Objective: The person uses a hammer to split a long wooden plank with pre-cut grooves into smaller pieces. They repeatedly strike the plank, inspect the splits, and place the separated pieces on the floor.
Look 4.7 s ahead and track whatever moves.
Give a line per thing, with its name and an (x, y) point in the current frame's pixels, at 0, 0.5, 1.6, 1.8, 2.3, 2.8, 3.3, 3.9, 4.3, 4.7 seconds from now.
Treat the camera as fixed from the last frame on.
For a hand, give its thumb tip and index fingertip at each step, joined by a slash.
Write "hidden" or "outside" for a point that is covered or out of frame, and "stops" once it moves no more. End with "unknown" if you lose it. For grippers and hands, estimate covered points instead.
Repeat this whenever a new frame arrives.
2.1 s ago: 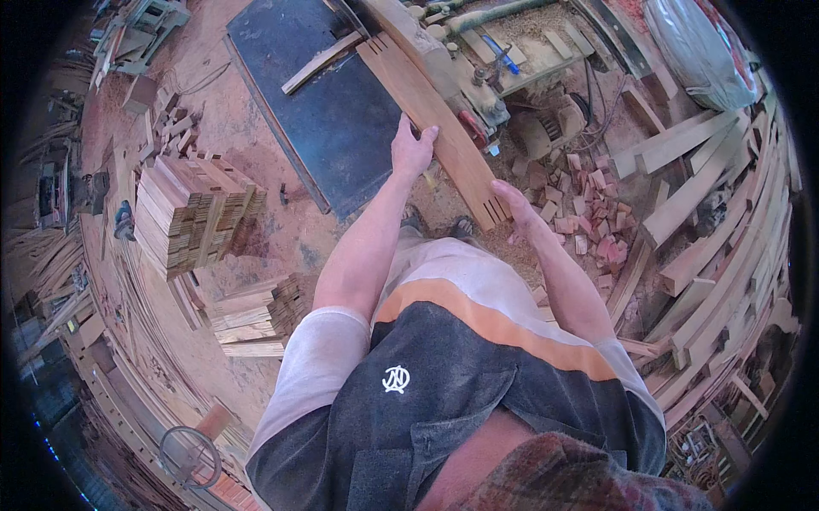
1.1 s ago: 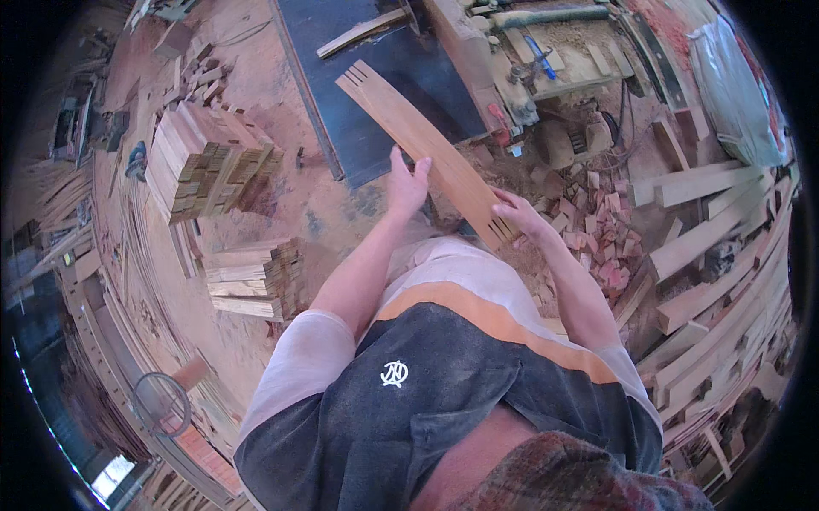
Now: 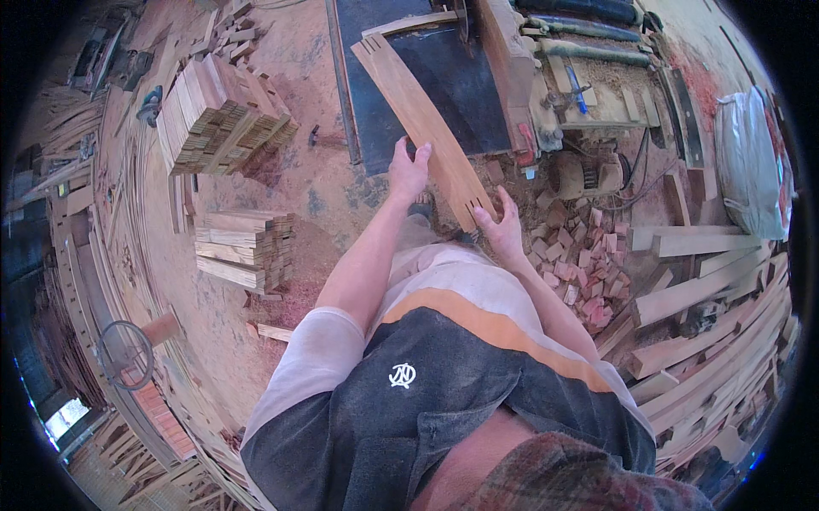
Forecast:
wooden plank with slotted ends: (427, 128) (421, 112) hidden hidden (429, 100) (424, 103) (423, 121) stops
claw hammer with wooden handle: (329, 139) (329, 139) (341, 148) (333, 153) (270, 133) (497, 125) (605, 201) (622, 183) (624, 184) (595, 192)
left hand: (424, 145)/(407, 141) (332, 189)/(328, 194) (369, 149)/(363, 147) (356, 156)/(351, 159) (276, 163)/(264, 154) (456, 225)/(451, 173) (446, 152)/(402, 123) stops
right hand: (475, 211)/(499, 188) (445, 195)/(480, 150) (519, 252)/(567, 235) (495, 209)/(537, 217) (430, 189)/(476, 154) (477, 158)/(495, 133) (611, 197)/(624, 185) (624, 174)/(636, 168) (608, 174)/(624, 164) (597, 187)/(610, 168)

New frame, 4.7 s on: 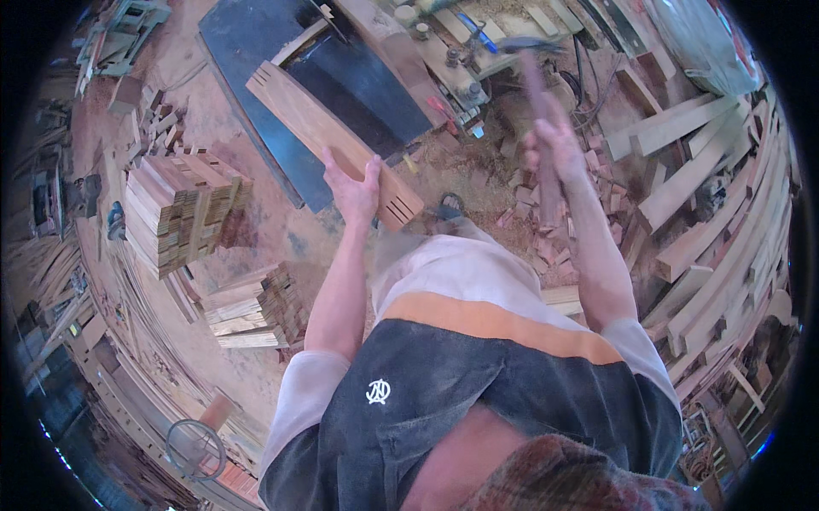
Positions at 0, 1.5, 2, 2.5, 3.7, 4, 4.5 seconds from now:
wooden plank with slotted ends: (335, 142) (331, 135) (312, 125) stops
claw hammer with wooden handle: (541, 128) (451, 147) (188, 225) (144, 195) outside outside outside
left hand: (376, 159)/(323, 150) (359, 178)/(332, 157) (195, 220)/(195, 213) (140, 181)/(140, 179) outside outside outside
right hand: (537, 124)/(545, 97) (444, 201)/(460, 143) (214, 264)/(200, 218) (192, 195)/(189, 164) (231, 20)/(253, 7) (232, 14)/(255, 7) outside/(261, 4)

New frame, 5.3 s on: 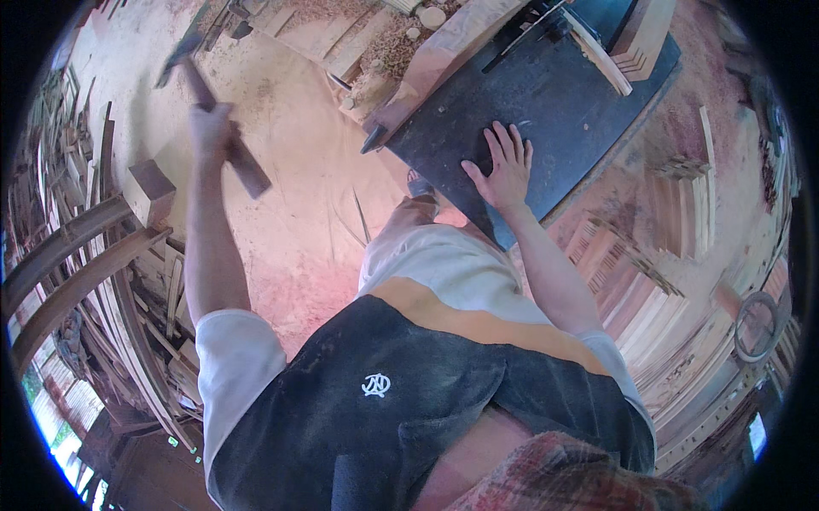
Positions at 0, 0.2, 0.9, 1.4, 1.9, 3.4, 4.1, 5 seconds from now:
wooden plank with slotted ends: (650, 28) (650, 28) (650, 28) (650, 28) (650, 28) (650, 28) (650, 28) (636, 12)
claw hammer with wooden handle: (216, 121) (322, 152) (226, 120) (253, 123) (303, 163) (603, 214) (705, 216) (714, 43)
left hand: (239, 110)/(231, 111) (320, 171)/(316, 150) (253, 111)/(245, 105) (266, 120)/(266, 120) (303, 157)/(295, 147) (608, 231)/(605, 207) (677, 80)/(679, 49) (646, 25)/(624, 50)
right hand: (467, 162)/(491, 131) (468, 166)/(489, 134) (466, 164)/(488, 135) (468, 161)/(487, 132) (467, 162)/(488, 134) (610, 241)/(607, 214) (720, 203)/(716, 204) (704, 25)/(701, 23)

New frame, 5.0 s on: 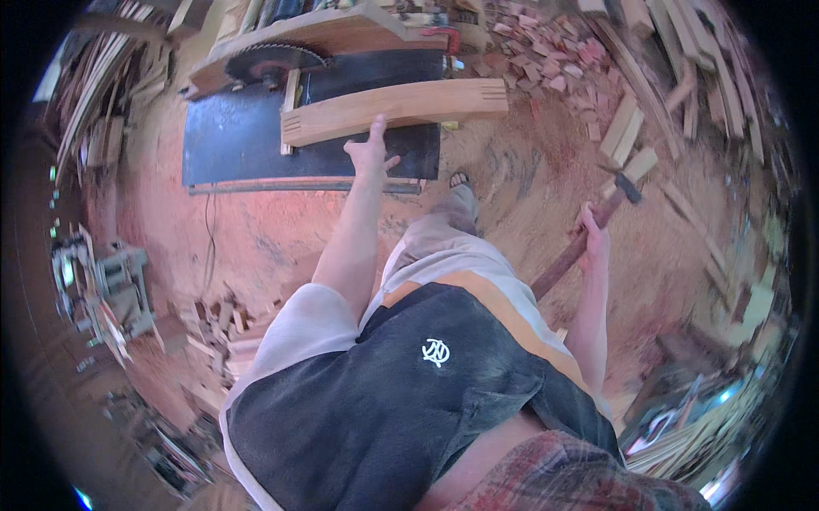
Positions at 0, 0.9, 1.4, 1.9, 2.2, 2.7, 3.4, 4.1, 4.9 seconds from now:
wooden plank with slotted ends: (397, 105) (435, 65) (424, 62) (426, 85) (421, 116) (425, 112) (425, 110) (431, 102) (423, 68)
claw hammer with wooden handle: (582, 240) (546, 65) (525, 31) outside (506, 7) outside (491, 14) (509, 23) (512, 22)
left hand: (384, 117)/(359, 137) (444, 66)/(404, 79) (421, 63)/(393, 88) (469, 100)/(459, 117) (470, 133)/(463, 145) (476, 119)/(467, 134) (476, 113)/(463, 131) (456, 102)/(438, 126) (445, 74)/(428, 94)
right hand: (586, 210)/(587, 208) (526, 62)/(521, 65) (505, 34)/(501, 36) outside/(510, 1) (502, 4)/(482, 1) outside (484, 10)/(464, 6) (507, 23)/(486, 14) (514, 22)/(493, 12)

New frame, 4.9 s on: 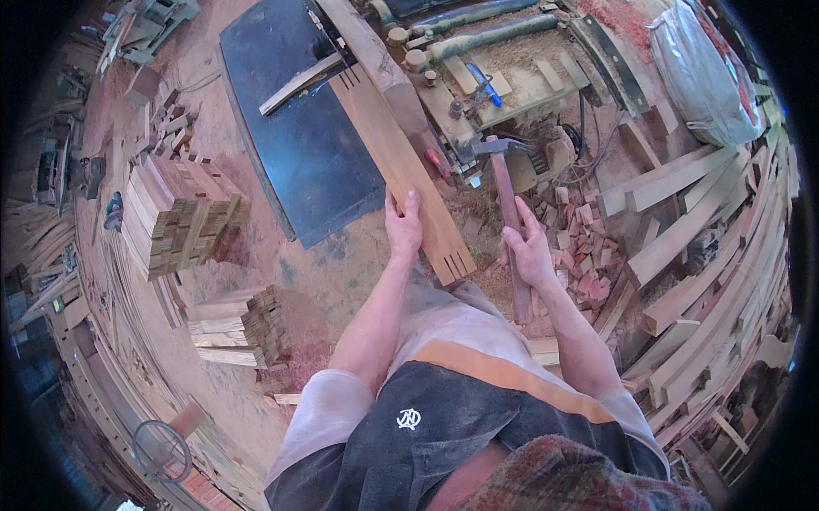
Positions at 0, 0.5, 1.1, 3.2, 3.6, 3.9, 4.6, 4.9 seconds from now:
wooden plank with slotted ends: (402, 171) (403, 172) (382, 196) (364, 215) (367, 206) (367, 205) (386, 202) (406, 190)
claw hammer with wooden handle: (511, 227) (547, 185) (484, 209) (547, 168) (515, 229) (530, 229) (505, 229) (515, 231)
left hand: (412, 193)/(391, 186) (415, 193)/(392, 187) (390, 221)/(374, 212) (369, 241)/(361, 234) (369, 231)/(362, 225) (369, 231)/(363, 225) (388, 231)/(378, 223) (409, 215)/(394, 206)
right hand: (508, 232)/(516, 201) (540, 181)/(555, 159) (486, 197)/(492, 165) (515, 179)/(530, 152) (507, 229)/(515, 196) (526, 230)/(532, 200) (499, 228)/(505, 199) (507, 227)/(517, 199)

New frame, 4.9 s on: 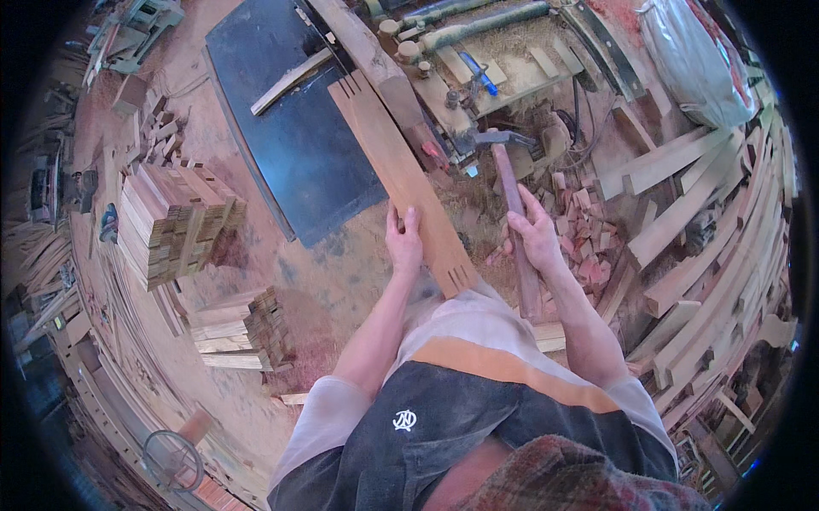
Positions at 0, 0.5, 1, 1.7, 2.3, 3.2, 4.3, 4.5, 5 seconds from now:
wooden plank with slotted ends: (404, 183) (395, 160) (394, 159) (397, 174) (397, 162) (398, 173) (394, 153) stops
claw hammer with wooden handle: (517, 220) (514, 221) (510, 235) (523, 191) (509, 213) (509, 185) (516, 232) (476, 234) (351, 274)
left hand: (410, 209)/(393, 200) (399, 179)/(385, 173) (405, 187)/(388, 180) (406, 206)/(391, 194) (405, 185)/(388, 177) (406, 198)/(391, 189) (404, 183)/(380, 178) (438, 232)/(417, 205) (330, 248)/(334, 252)
right hand: (510, 216)/(517, 187) (508, 218)/(516, 189) (503, 227)/(511, 200) (514, 181)/(526, 155) (500, 207)/(508, 178) (502, 180)/(515, 153) (512, 250)/(523, 207) (479, 269)/(489, 215) (445, 235)/(461, 188)

